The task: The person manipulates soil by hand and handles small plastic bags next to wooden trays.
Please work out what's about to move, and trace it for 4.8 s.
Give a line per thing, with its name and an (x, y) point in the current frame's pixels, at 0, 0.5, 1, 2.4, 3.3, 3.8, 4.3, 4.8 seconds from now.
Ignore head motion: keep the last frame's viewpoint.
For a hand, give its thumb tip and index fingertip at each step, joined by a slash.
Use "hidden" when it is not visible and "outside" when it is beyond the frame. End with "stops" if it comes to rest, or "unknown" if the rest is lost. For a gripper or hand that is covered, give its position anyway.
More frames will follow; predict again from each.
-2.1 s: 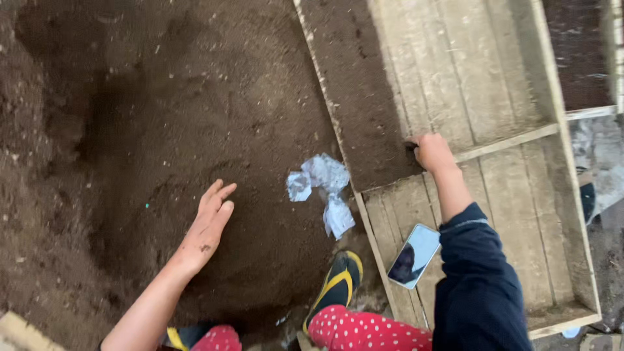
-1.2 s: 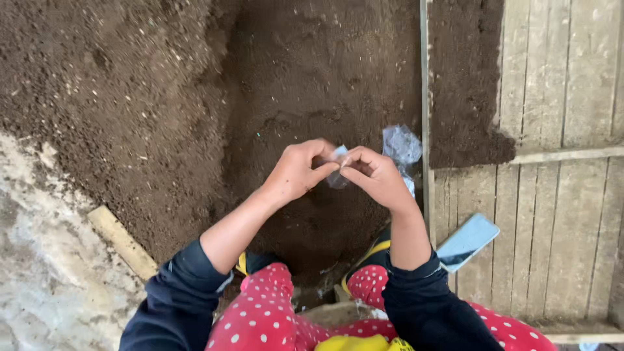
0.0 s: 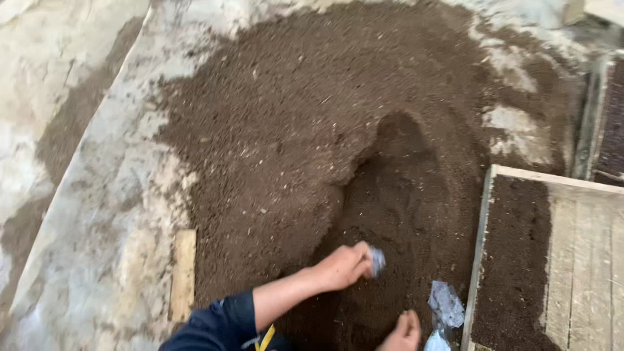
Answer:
small clear plastic bag: (374, 260) hidden hidden hidden (360, 248) (357, 244) (384, 250) (538, 330)
left hand: (371, 265)/(366, 266) (353, 262)/(354, 250) (355, 262)/(354, 257) (354, 262)/(371, 242) (353, 258)/(356, 252) (353, 236)/(354, 230) (361, 229)/(358, 216) (385, 245)/(391, 248)
right hand: (409, 308)/(415, 303) (408, 241)/(401, 234) (397, 213)/(389, 210) (367, 246)/(370, 239) (382, 242)/(384, 233) (361, 243)/(366, 233) (384, 259)/(400, 235) (546, 336)/(542, 325)

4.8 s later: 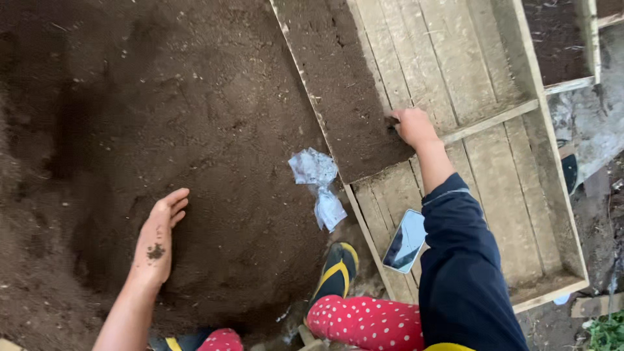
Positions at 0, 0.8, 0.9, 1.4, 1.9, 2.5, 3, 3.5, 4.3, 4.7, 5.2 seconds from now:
small clear plastic bag: (308, 166) (225, 202) (191, 227) (107, 219) (121, 222) (112, 235) (145, 215) (130, 222) (118, 238) (128, 222) (140, 205)
small clear plastic bag: hidden hidden (259, 211) (236, 191) (290, 155) stops
left hand: (161, 203)/(185, 189) (215, 230)/(201, 196) (209, 214)/(200, 201) (135, 206)/(144, 224) (136, 224)/(140, 229) (149, 236)/(140, 233) (172, 225)/(168, 220) (165, 231)/(160, 226) (137, 237)/(145, 232) (157, 221)/(152, 202) (166, 227)/(170, 219)
right hand: (396, 125)/(391, 116) (232, 188)/(237, 184) (200, 208)/(204, 200) (191, 193)/(192, 190) (176, 210)/(175, 202) (227, 236)/(246, 214) (187, 153)/(198, 138) (195, 96)/(214, 106) (125, 171)/(125, 158) (181, 205)/(180, 173) (197, 198)/(196, 205)

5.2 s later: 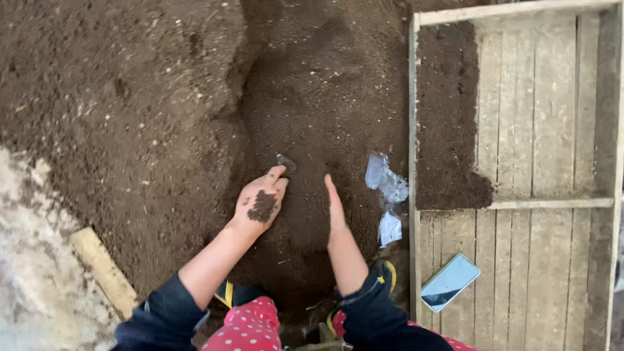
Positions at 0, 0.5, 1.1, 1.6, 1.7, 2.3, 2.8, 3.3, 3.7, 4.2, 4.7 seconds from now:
small clear plastic bag: (286, 163) (285, 171) (284, 169) (320, 166) (383, 173) hidden hidden hidden hidden hidden hidden
small clear plastic bag: (376, 171) (376, 171) (376, 171) (376, 171) (376, 171) (376, 171) (377, 166) (326, 187) (315, 189) (310, 202) (289, 193)
left hand: (281, 188)/(285, 184) (281, 192)/(282, 183) (275, 161)/(274, 156) (291, 156)/(288, 140) (300, 166)/(304, 147) (316, 185)/(328, 188) (323, 197)/(335, 192) (322, 200)/(308, 173) (309, 189)/(300, 203) (303, 206)/(298, 213) (282, 188)/(285, 189)
right hand: (321, 175)/(304, 180) (313, 175)/(322, 151) (289, 168)/(289, 154) (325, 177)/(332, 143) (390, 180)/(393, 153) (473, 171)/(474, 163) (375, 152)/(380, 150) (319, 179)/(327, 176) (338, 178)/(326, 183) (306, 190)/(306, 187) (293, 196)/(289, 181)

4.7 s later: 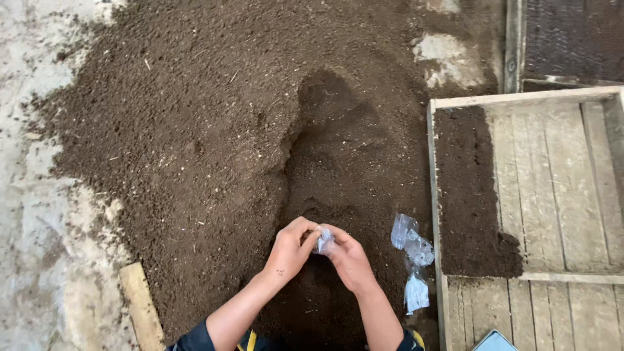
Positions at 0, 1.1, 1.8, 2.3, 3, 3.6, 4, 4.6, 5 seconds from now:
small clear plastic bag: (324, 241) hidden hidden (310, 215) hidden hidden hidden (320, 220) (349, 224)
left hand: (321, 233)/(322, 234) (320, 240)/(322, 230) (317, 233)/(312, 224) (307, 221)/(303, 218) (321, 234)/(326, 224) (315, 234)/(316, 238) (316, 227)/(315, 224) (311, 192)/(324, 200) (339, 193)/(334, 187)
right hand: (327, 243)/(324, 229) (365, 225)/(365, 211) (342, 159)/(325, 154) (322, 163)/(322, 146) (330, 226)/(330, 209) (329, 219)/(331, 206) (350, 209)/(344, 208) (326, 221)/(323, 216) (346, 229)/(351, 204)

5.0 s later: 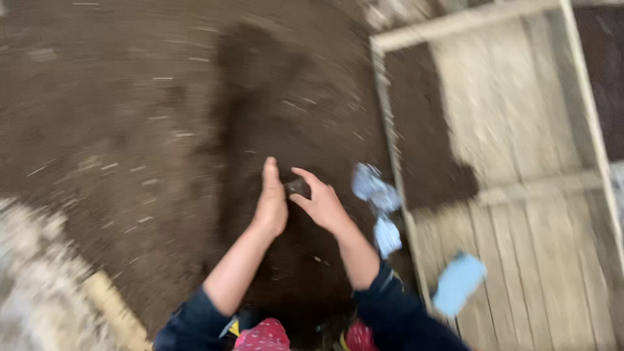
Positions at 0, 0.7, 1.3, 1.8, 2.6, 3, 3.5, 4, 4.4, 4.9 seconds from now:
small clear plastic bag: (296, 188) (452, 158) hidden hidden hidden hidden hidden hidden hidden hidden
small clear plastic bag: (366, 181) (366, 181) (362, 180) (296, 202) (292, 191) (289, 197) (298, 204) (283, 211) hidden hidden
left hand: (271, 160)/(272, 154) (306, 182)/(315, 181) (285, 204)/(296, 197) (299, 195)/(293, 203) (281, 190)/(286, 180) (276, 194)/(278, 201) (286, 205)/(285, 207) (281, 211)/(286, 220) (273, 200)/(271, 186) (269, 202)/(264, 203)
right hand: (293, 194)/(295, 168) (457, 162)/(453, 154) (368, 163)/(371, 161) (303, 191)/(305, 173) (295, 190)/(293, 187) (309, 184)/(300, 193) (305, 202)/(308, 194) (325, 225)/(334, 214) (310, 159)/(301, 155) (285, 135)/(279, 131)

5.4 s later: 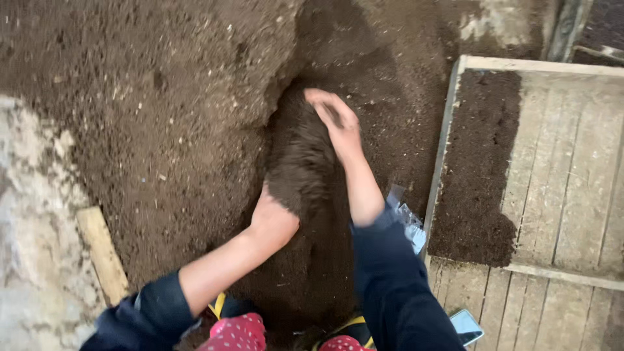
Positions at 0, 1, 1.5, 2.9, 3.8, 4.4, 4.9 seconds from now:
small clear plastic bag: hidden (302, 184) hidden (375, 211) hidden hidden hidden
small clear plastic bag: (395, 197) (395, 197) (395, 197) (395, 197) (391, 211) (328, 230) (317, 239)
left hand: (302, 202)/(302, 195) (295, 201)/(294, 202) (296, 202)/(299, 185) (333, 168)/(334, 166) (320, 189)/(342, 208) (333, 220)/(329, 219) (323, 224)/(316, 226)
right hand: (308, 107)/(306, 100) (346, 190)/(354, 173) (305, 183)/(310, 164) (388, 212)/(388, 191) (422, 194)/(419, 188) (338, 215)/(344, 216) (326, 215)/(343, 218)

